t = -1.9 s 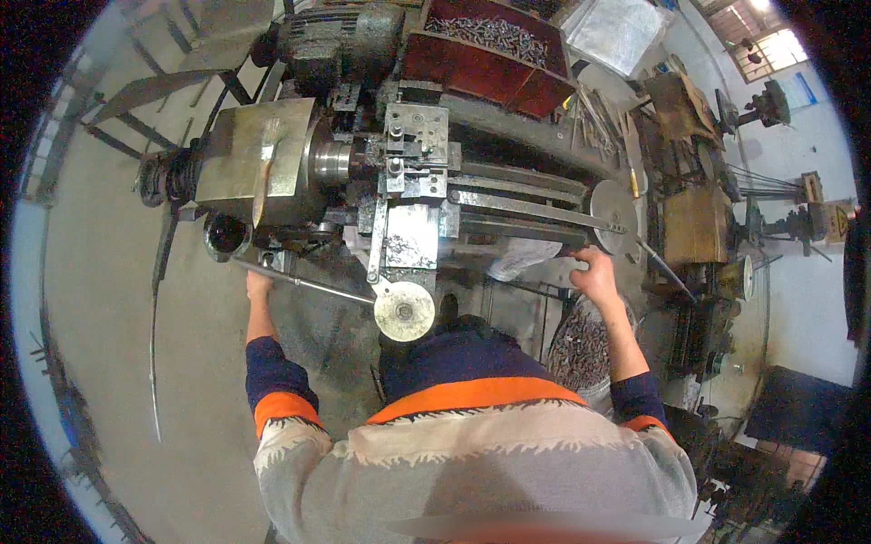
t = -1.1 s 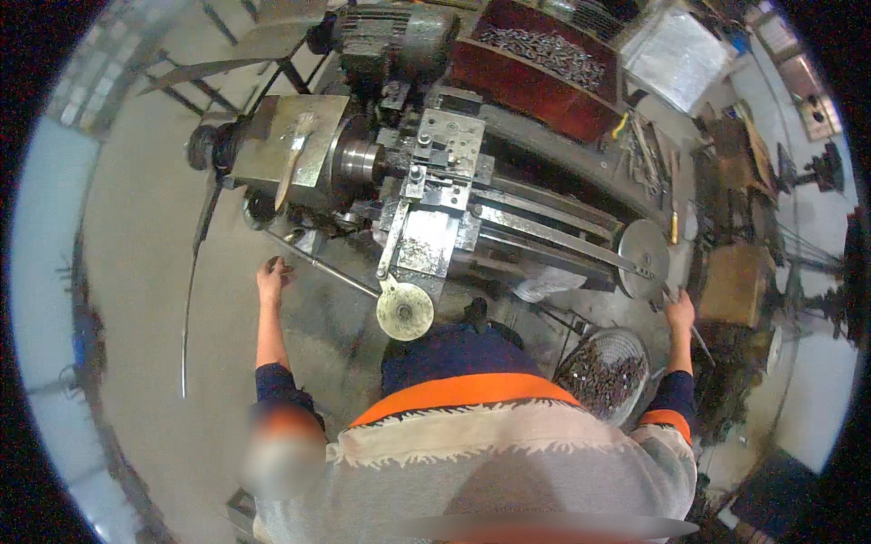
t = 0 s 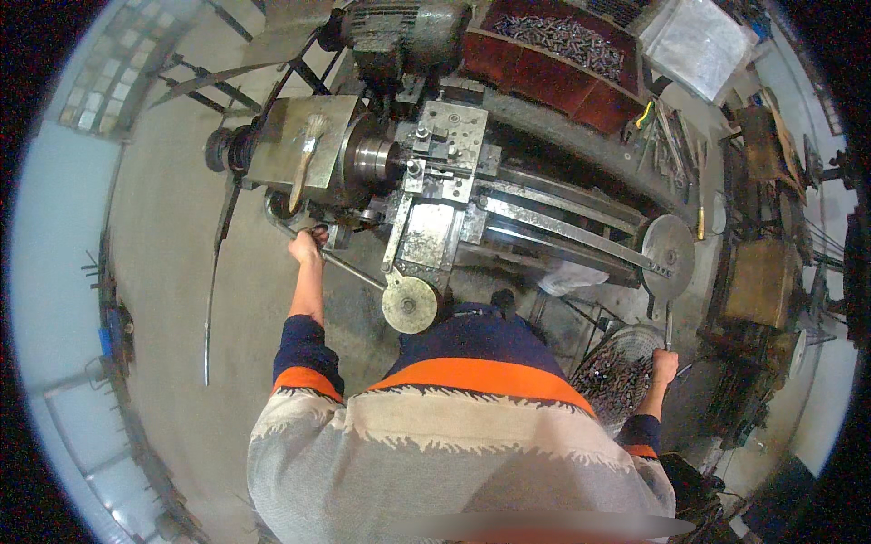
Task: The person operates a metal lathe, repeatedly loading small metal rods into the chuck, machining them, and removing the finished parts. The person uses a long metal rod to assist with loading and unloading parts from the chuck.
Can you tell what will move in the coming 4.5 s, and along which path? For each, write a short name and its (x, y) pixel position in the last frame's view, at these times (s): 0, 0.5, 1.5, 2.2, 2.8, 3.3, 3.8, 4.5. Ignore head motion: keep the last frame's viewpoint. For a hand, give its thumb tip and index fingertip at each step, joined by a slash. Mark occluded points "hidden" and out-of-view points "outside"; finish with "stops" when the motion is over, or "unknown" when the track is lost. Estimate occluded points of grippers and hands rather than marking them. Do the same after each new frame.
long curved steel collet lever: (218, 253) (218, 253) (218, 253) (218, 253) (218, 253) (218, 253) (218, 253) (239, 313)
steel feed lever with brass disc: (348, 268) (346, 267) (345, 307) (347, 311) stops
steel feed lever with large grey disc: (668, 333) (670, 332) (662, 330) (697, 316) (696, 325) (696, 325) (696, 325) hidden
lathe carriage with tool holders: (442, 166) (440, 168) (434, 186) (440, 191) (453, 192) stops
left hand: (306, 228)/(310, 228) (303, 241)/(308, 240) (299, 302)/(301, 301) (306, 312)/(312, 317) (301, 246)/(293, 242) (317, 226)/(311, 225) (229, 244)/(230, 240) (250, 335)/(246, 333)
right hand: (660, 353)/(665, 357) (665, 354)/(670, 359) (651, 354)/(655, 358) (702, 330)/(706, 332) (601, 357)/(614, 356) (573, 328)/(580, 321) (372, 184)/(368, 167) (360, 232)/(350, 223)

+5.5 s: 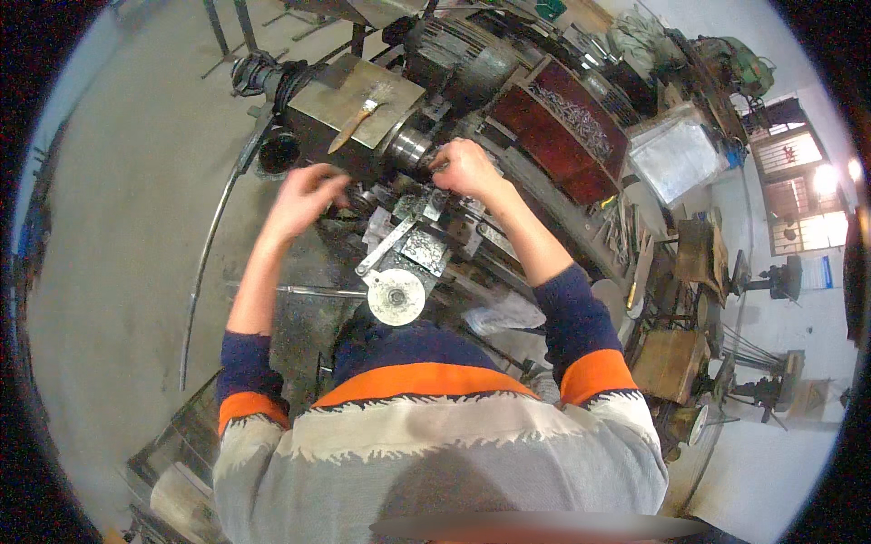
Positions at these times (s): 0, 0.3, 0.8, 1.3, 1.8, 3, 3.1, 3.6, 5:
long curved steel collet lever: (215, 224) (215, 224) (217, 219) (221, 216) (211, 234) (205, 164) stops
steel feed lever with large grey disc: (626, 362) (626, 362) (626, 362) (626, 362) (626, 362) (626, 362) (626, 362) (628, 369) (597, 364)
lathe carriage with tool holders: (456, 204) (456, 204) (456, 204) (456, 204) (456, 204) (456, 204) (456, 204) (441, 186) (432, 190)
left hand: (343, 181)/(344, 181) (198, 219)/(198, 218) (209, 249)/(201, 245) (218, 248)/(205, 252) (210, 266)/(200, 268) (296, 193)/(294, 186) (289, 185)/(292, 177) (260, 251)/(256, 240) (266, 261)/(268, 260)
right hand: (438, 178)/(437, 170) (433, 170)/(432, 163) (436, 170)/(431, 160) (438, 172)/(431, 165) (423, 164)/(428, 160) (538, 240)/(545, 230) (573, 287)/(578, 277) (624, 371)/(633, 364) (593, 381)/(597, 384)

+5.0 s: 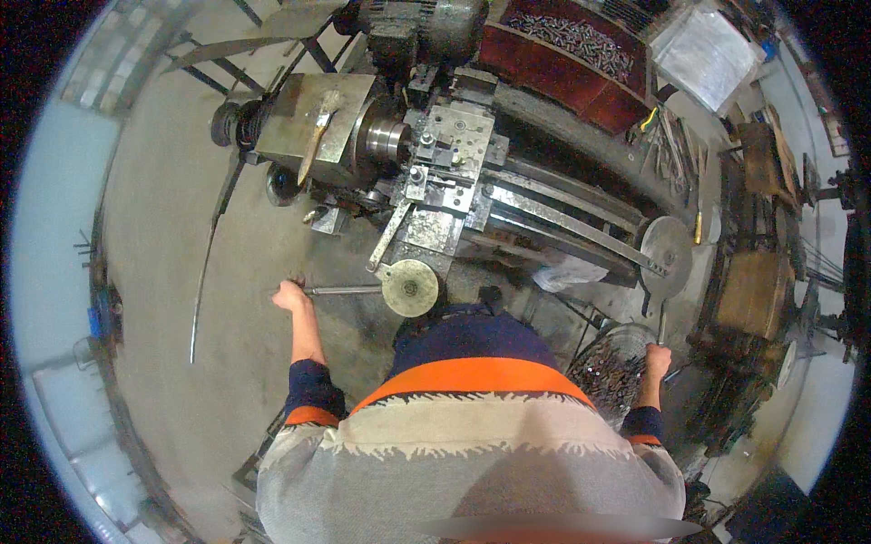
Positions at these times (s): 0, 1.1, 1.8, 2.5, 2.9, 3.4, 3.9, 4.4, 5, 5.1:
steel feed lever with brass disc: (343, 290) (338, 284) (343, 290) (341, 287) (348, 254) (351, 250) (349, 256) (346, 244) stops
steel feed lever with large grey disc: (663, 326) (663, 330) (667, 333) (677, 332) (683, 324) (665, 331) (694, 315) (688, 326) stops
left hand: (290, 283)/(293, 281) (286, 275)/(290, 274) (292, 286)/(295, 286) (292, 278)/(294, 277) (308, 219)/(308, 219) (307, 210)/(307, 209) (321, 215)/(318, 220) (294, 231)/(288, 227) (324, 217)/(318, 216) (312, 224)/(307, 221)
right hand: (651, 353)/(657, 355) (655, 352)/(656, 358) (657, 355)/(658, 357) (674, 346)/(678, 350) (678, 342)/(683, 347) (656, 350)/(656, 356) (697, 325)/(705, 326) (634, 349)/(651, 342) (594, 314)/(599, 306) (571, 261)/(574, 248)

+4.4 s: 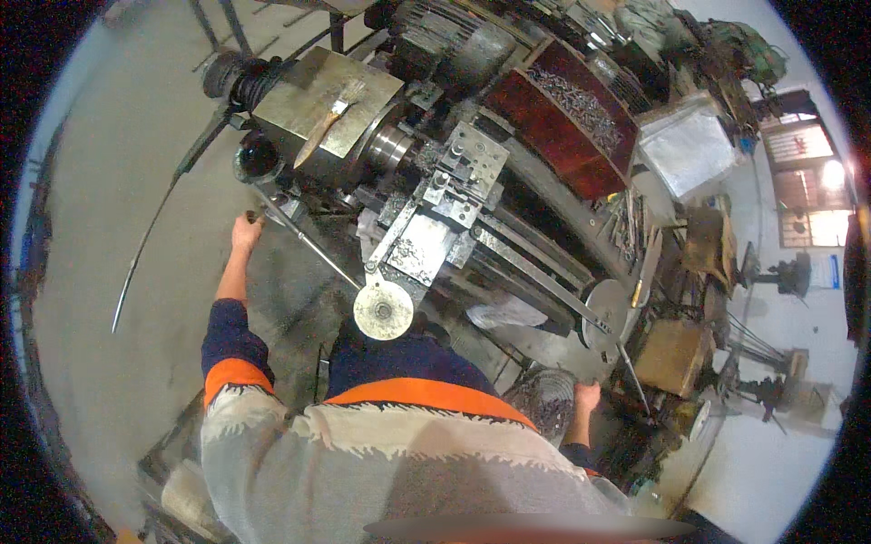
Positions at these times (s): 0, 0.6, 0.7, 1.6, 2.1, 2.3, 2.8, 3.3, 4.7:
long curved steel collet lever: (170, 190) (170, 190) (170, 190) (170, 190) (170, 190) (170, 190) (170, 190) (164, 202) (271, 193)
left hand: (260, 217)/(252, 210) (288, 206)/(282, 204) (274, 212)/(268, 207) (229, 278)/(229, 277) (235, 263)/(236, 261) (251, 243)/(252, 239) (221, 240)/(223, 235) (128, 245)/(131, 251) (378, 227)/(372, 214)
right hand: (579, 383)/(593, 378) (563, 353)/(567, 346) (559, 307)/(562, 296) (418, 149)/(411, 134) (476, 232)/(462, 216) (483, 228)/(475, 212) (466, 222)/(464, 208) (396, 185)/(396, 172) (560, 302)/(568, 287)

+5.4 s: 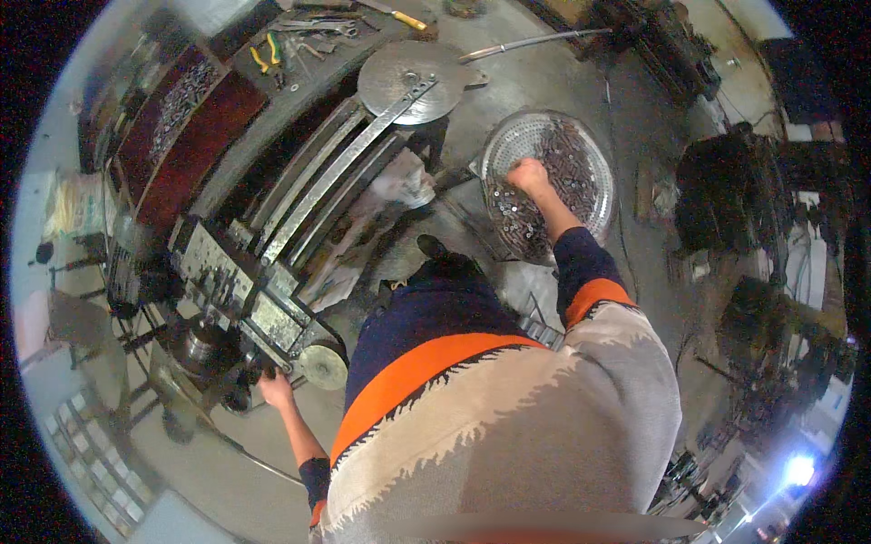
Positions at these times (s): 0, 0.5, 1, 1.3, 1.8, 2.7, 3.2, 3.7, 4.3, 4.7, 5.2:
long curved steel collet lever: (234, 443) (234, 443) (234, 443) (234, 443) (270, 487) (287, 474) (268, 481) (257, 475) stops
steel feed lever with large grey disc: (517, 44) (517, 44) (517, 44) (517, 44) (517, 44) (517, 44) (517, 44) (517, 44) (517, 44) (517, 44) (525, 76)
small metal rod: hidden (442, 205) (274, 401) (282, 427) (226, 380) (228, 387) (225, 386) (220, 379) hidden hidden hidden
left hand: (277, 368)/(266, 368) (248, 402)/(245, 395) (274, 403)/(279, 397) (276, 432)/(282, 425) (287, 497)/(278, 496) (314, 490)/(314, 492) (288, 509)/(287, 508) (281, 509)/(277, 506) (277, 407)/(269, 405) (270, 418)/(266, 416) (255, 413)/(264, 413)
right hand: (510, 174)/(516, 167) (443, 218)/(434, 199) (308, 412)/(283, 412) (298, 422)/(287, 429) (236, 379)/(228, 374) (234, 390)/(229, 382) (233, 390)/(227, 383) (226, 382)/(220, 376) (282, 329)/(267, 320) (414, 161)/(408, 133) (531, 87)/(535, 77)

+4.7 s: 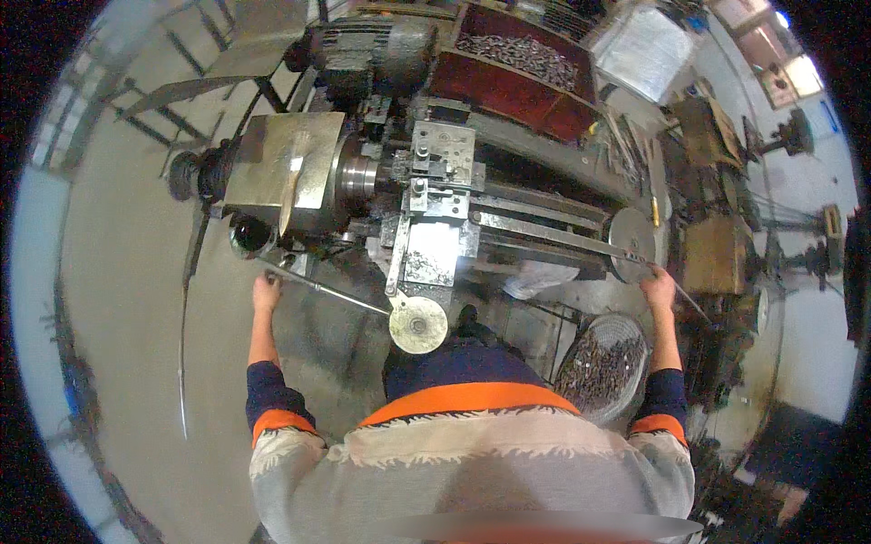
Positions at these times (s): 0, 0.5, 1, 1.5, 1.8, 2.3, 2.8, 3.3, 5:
long curved steel collet lever: (184, 296) (184, 296) (184, 296) (184, 296) (184, 296) (184, 296) (184, 296) (184, 296) (185, 314)
steel feed lever with brass disc: (338, 294) (342, 297) (340, 301) (338, 296) (335, 300) (336, 341) (341, 346) stops
steel feed lever with large grey disc: (680, 291) (671, 291) (653, 310) (651, 311) (663, 299) (653, 306) (652, 299) (671, 286) hidden
lathe carriage with tool holders: (441, 174) (436, 180) (433, 177) (434, 173) (437, 179) (430, 198) (432, 200) (445, 203) (429, 220)
left hand: (277, 279)/(272, 272) (306, 263)/(306, 273) (298, 264)/(296, 263) (295, 261)/(297, 260) (295, 271)/(292, 276) (292, 342)/(291, 343) (296, 348)/(300, 347) (299, 357)/(300, 365) (170, 348)/(169, 348)
right hand: (644, 281)/(651, 266) (672, 301)/(678, 298) (652, 326)/(654, 328) (647, 329)/(651, 333) (666, 309)/(670, 314) (650, 322)/(654, 327) (651, 317)/(655, 320) (677, 295)/(682, 295) (380, 214)/(375, 202)

